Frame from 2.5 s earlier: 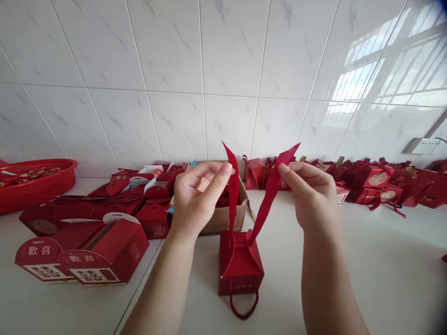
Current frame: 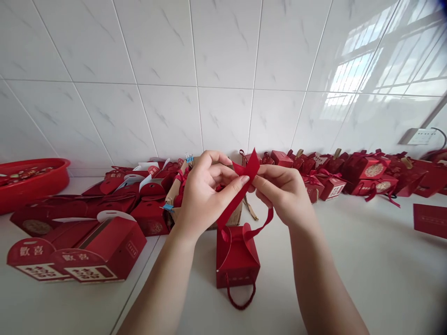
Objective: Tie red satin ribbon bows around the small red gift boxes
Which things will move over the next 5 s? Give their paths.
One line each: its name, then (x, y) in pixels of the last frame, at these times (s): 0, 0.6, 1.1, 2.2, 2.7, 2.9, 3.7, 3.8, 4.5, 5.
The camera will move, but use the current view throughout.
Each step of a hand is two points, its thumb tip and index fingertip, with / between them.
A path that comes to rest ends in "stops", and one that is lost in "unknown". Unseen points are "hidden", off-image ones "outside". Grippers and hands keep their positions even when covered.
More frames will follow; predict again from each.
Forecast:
red satin ribbon: (244, 184) (243, 188) (239, 187) (236, 203) (238, 202) (238, 199) (241, 194) (240, 199) (239, 223) (239, 235)
left hand: (251, 180)/(235, 166) (247, 179)/(232, 181) (242, 168)/(230, 171) (234, 185)/(227, 199) (231, 195)/(239, 204) (234, 200)/(240, 198) (211, 184)/(210, 181) (204, 188)/(202, 185) (176, 206)/(169, 204) (183, 223)/(178, 221)
right hand: (251, 175)/(247, 183) (247, 172)/(243, 190) (244, 176)/(242, 189) (249, 203)/(243, 209) (250, 198)/(246, 206) (249, 194)/(241, 200) (271, 184)/(267, 191) (275, 191)/(273, 200) (301, 223)/(296, 224) (315, 239)/(310, 239)

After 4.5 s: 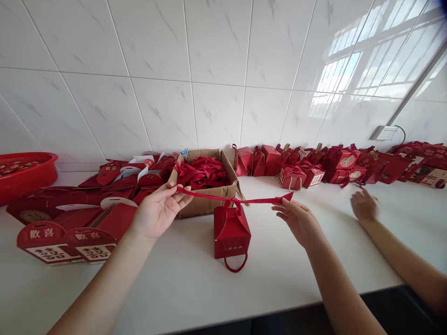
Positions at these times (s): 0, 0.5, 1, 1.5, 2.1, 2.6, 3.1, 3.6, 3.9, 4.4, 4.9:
red satin ribbon: (233, 201) (233, 212) (232, 217) (232, 219) (236, 220) (234, 221) (234, 222) (234, 221) (235, 222) (243, 222) (237, 214)
left hand: (178, 189)/(172, 186) (185, 203)/(180, 201) (183, 217)/(184, 215) (189, 220)/(187, 220) (225, 229)/(214, 230) (224, 226)/(214, 238) (214, 219)/(207, 237) (210, 222)/(197, 233) (208, 223)/(207, 221) (232, 230)/(238, 226) (232, 215)/(233, 215)
right hand: (283, 200)/(279, 202) (294, 214)/(290, 215) (290, 222)/(286, 226) (290, 225)/(287, 231) (290, 227)/(285, 231) (291, 228)/(289, 235) (293, 229)/(291, 234) (293, 230)/(291, 228) (273, 220)/(270, 216) (254, 221)/(260, 229) (245, 214)/(232, 207)

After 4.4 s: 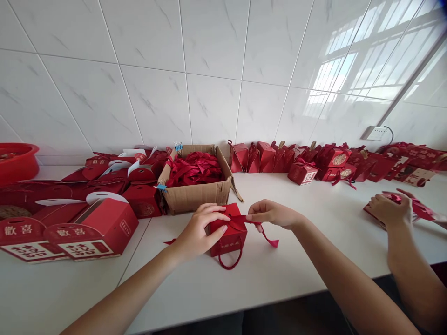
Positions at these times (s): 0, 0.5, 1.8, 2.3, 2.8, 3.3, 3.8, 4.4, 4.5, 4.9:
red satin ribbon: (236, 219) (231, 210) (226, 214) (222, 213) (221, 212) (222, 221) (234, 199) (236, 205) (237, 205) (232, 202)
left hand: (226, 227)/(232, 222) (226, 211)/(226, 211) (211, 216)/(202, 227) (205, 211)/(194, 219) (203, 213)/(202, 206) (236, 200)/(241, 203) (262, 172)/(265, 170) (237, 205)/(237, 206) (237, 205)/(237, 207) (234, 200)/(234, 202)
right hand: (247, 217)/(253, 225) (238, 211)/(225, 203) (231, 212)/(229, 220) (227, 209)/(227, 219) (227, 210)/(226, 219) (227, 216)/(224, 222) (228, 217)/(232, 225) (228, 210)/(226, 223) (229, 209)/(226, 223) (227, 209)/(225, 210)

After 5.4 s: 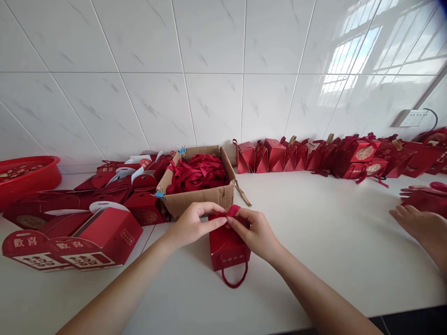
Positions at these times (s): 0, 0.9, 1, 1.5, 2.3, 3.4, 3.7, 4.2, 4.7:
small red gift box with cord handle: (230, 244) (230, 244) (230, 244) (230, 244) (225, 244) (218, 252) (220, 250) stops
red satin ribbon: (230, 214) (225, 218) (225, 217) (225, 219) (224, 219) (225, 229) (221, 234) stops
left hand: (227, 217)/(228, 215) (228, 221)/(224, 223) (228, 221)/(223, 224) (226, 223)/(225, 223) (221, 218)/(220, 211) (219, 223)/(219, 227) (219, 231)/(216, 233) (215, 233)/(214, 233) (214, 232)/(214, 234)
right hand: (228, 219)/(228, 228) (228, 217)/(240, 222) (228, 218)/(236, 222) (229, 225)/(221, 221) (226, 219)/(222, 230) (234, 232)/(228, 229) (245, 238)/(239, 230) (241, 233)/(238, 231) (235, 227)/(226, 232)

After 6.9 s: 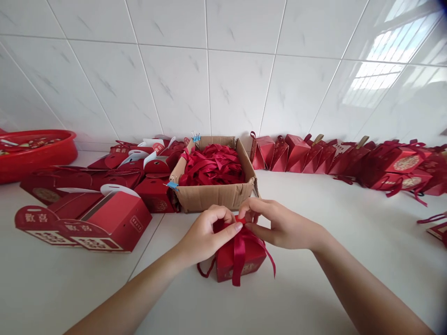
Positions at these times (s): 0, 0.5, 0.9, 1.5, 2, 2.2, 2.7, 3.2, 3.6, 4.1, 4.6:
small red gift box with cord handle: (239, 252) (239, 251) (240, 252) (240, 252) (240, 253) (240, 254) (238, 256) (236, 264) stops
red satin ribbon: (240, 234) (240, 237) (241, 235) (245, 236) (246, 236) (247, 238) (245, 238) (243, 245) (240, 247) (233, 240) (233, 240)
left hand: (241, 223)/(226, 231) (241, 226)/(222, 233) (240, 228)/(216, 234) (242, 232)/(215, 234) (242, 229)/(217, 235) (243, 232)/(216, 237) (243, 233)/(216, 235) (244, 234)/(216, 236) (244, 235)/(216, 237) (233, 215)/(234, 238) (230, 219)/(239, 236)
right hand: (253, 227)/(242, 225) (252, 229)/(249, 229) (259, 229)/(251, 230) (259, 226)/(252, 225) (260, 223)/(254, 225) (264, 220)/(260, 221) (279, 232)/(276, 229) (264, 253)/(277, 277) (257, 276)/(286, 309) (225, 272)/(218, 265) (218, 274)/(221, 275)

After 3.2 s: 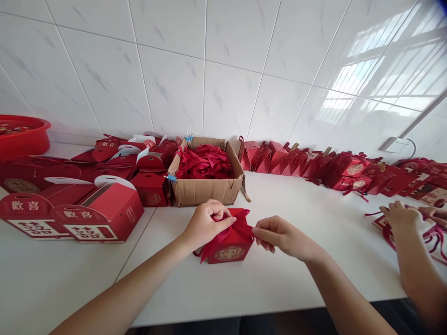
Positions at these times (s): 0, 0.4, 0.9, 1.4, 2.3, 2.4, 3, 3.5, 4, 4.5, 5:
red satin ribbon: (233, 226) (231, 228) (226, 222) (225, 222) (228, 222) (227, 221) (226, 222) (223, 222) (224, 224) (224, 224) (231, 228)
left hand: (234, 218)/(211, 220) (234, 219)/(211, 221) (226, 202)/(226, 222) (223, 206)/(230, 221) (224, 211)/(215, 222) (223, 211)/(211, 221) (225, 216)/(209, 222) (223, 213)/(205, 219) (223, 213)/(206, 220) (222, 214)/(206, 219) (217, 203)/(213, 223)
right hand: (250, 230)/(260, 249) (244, 250)/(265, 271) (219, 248)/(214, 241) (213, 249)/(216, 248) (245, 220)/(232, 217) (246, 220)/(231, 224) (248, 223)/(228, 228) (249, 224)/(228, 229) (248, 228)/(230, 234) (247, 230)/(232, 238) (252, 217)/(242, 220)

